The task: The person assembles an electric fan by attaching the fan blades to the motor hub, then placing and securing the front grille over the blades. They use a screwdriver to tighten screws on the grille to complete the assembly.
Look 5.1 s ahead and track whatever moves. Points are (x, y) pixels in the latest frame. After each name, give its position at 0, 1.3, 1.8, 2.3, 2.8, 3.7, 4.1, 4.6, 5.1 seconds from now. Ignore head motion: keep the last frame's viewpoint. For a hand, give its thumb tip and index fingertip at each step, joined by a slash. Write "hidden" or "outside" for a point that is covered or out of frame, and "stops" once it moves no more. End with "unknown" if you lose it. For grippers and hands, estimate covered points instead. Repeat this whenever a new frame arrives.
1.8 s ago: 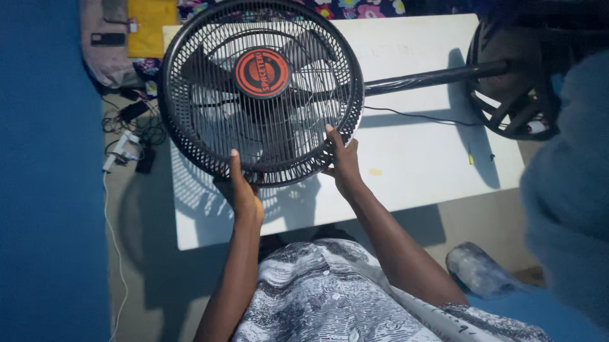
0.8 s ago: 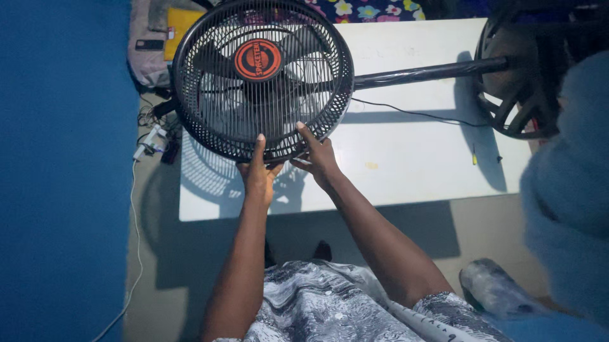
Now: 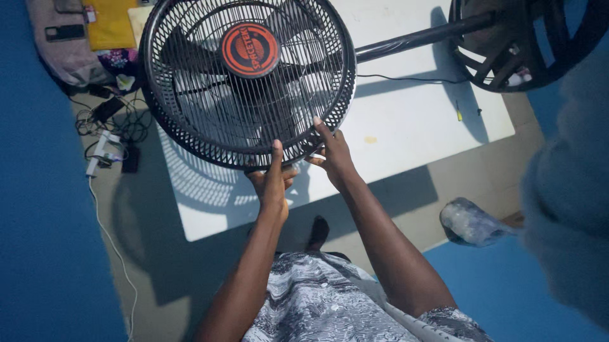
small yellow-handled screwdriver: (459, 113) (459, 113) (459, 113) (459, 113) (459, 113) (465, 151) (439, 146) (410, 163) (439, 156)
left hand: (279, 147)/(257, 155) (337, 185)/(331, 185) (431, 189)/(414, 168) (466, 189)/(454, 174) (462, 171)/(453, 159) (435, 193)/(425, 184) (440, 192)/(429, 183) (429, 171)/(421, 167) (459, 163)/(451, 161)
right hand: (318, 122)/(317, 130) (362, 132)/(354, 139) (467, 166)/(444, 167) (497, 171)/(481, 173) (477, 166)/(472, 167) (460, 156)/(473, 151) (443, 153)/(445, 155) (426, 181)/(426, 174) (472, 152)/(479, 143)

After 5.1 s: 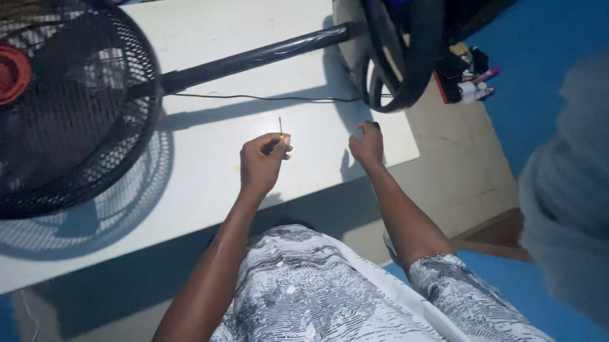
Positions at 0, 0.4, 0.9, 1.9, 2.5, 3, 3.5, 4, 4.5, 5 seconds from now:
small yellow-handled screwdriver: (282, 135) (304, 137) (288, 140) (277, 140) (289, 152) (291, 169) (255, 176) (135, 181) (91, 166) (98, 113)
bunch of small dark screws: (376, 125) (389, 136) (363, 135) (309, 132) stops
single small screw: hidden hidden hidden hidden hidden (321, 154) (314, 151) (228, 147) (177, 152) (163, 153)
left hand: (289, 138)/(289, 138) (310, 142)/(310, 140) (295, 144)/(295, 143) (286, 143)/(285, 144) (297, 155)/(296, 154) (300, 171)/(297, 172) (264, 179)/(263, 177) (144, 184)/(148, 181) (97, 167)/(104, 164) (99, 115)/(107, 113)
right hand: (353, 136)/(360, 127) (374, 148)/(384, 132) (336, 152)/(345, 136) (336, 149)/(333, 144) (324, 154)/(330, 153) (322, 156)/(326, 154) (314, 150)/(315, 149) (230, 148)/(230, 145) (177, 149)/(178, 147) (162, 155)/(166, 154)

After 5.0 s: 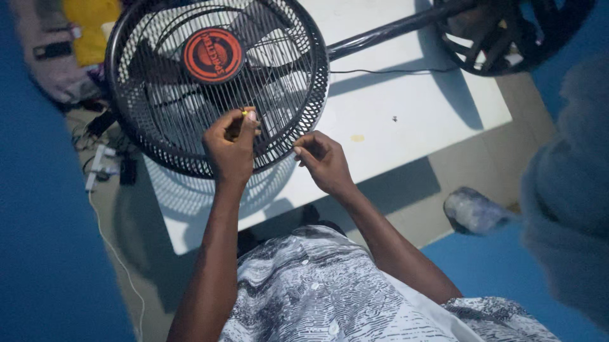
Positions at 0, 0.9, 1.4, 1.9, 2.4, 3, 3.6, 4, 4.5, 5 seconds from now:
small yellow-handled screwdriver: (245, 112) (259, 105) (258, 105) (260, 104) (257, 103) (290, 137) (319, 122) (302, 130) stops
single small screw: (294, 148) (285, 141) (282, 142) (283, 140) (286, 136) hidden hidden hidden hidden hidden
left hand: (251, 114)/(254, 112) (265, 109)/(267, 108) (264, 108)/(265, 108) (265, 107)/(267, 105) (264, 106)/(266, 105) (287, 125)/(285, 129) (277, 146)/(292, 159) (252, 135)/(279, 148) (263, 139)/(278, 151) (263, 138)/(279, 153)
right hand: (295, 150)/(296, 149) (293, 150)/(285, 140) (291, 153)/(283, 142) (288, 149)/(283, 139) (291, 147)/(288, 136) (290, 143)/(295, 132) (319, 124)/(319, 118) (305, 133)/(305, 127) stops

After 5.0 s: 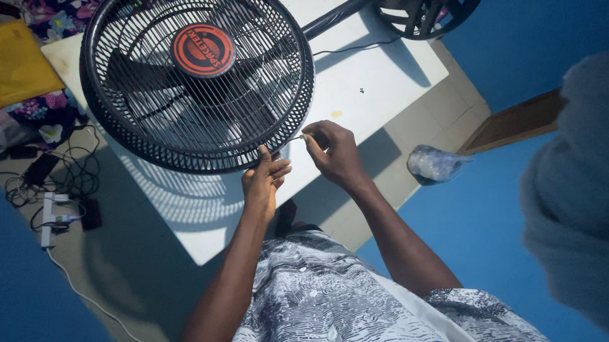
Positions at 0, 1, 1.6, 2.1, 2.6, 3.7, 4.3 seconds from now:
left hand: (263, 150)/(278, 161) (262, 152)/(277, 160) (280, 152)/(280, 158) stops

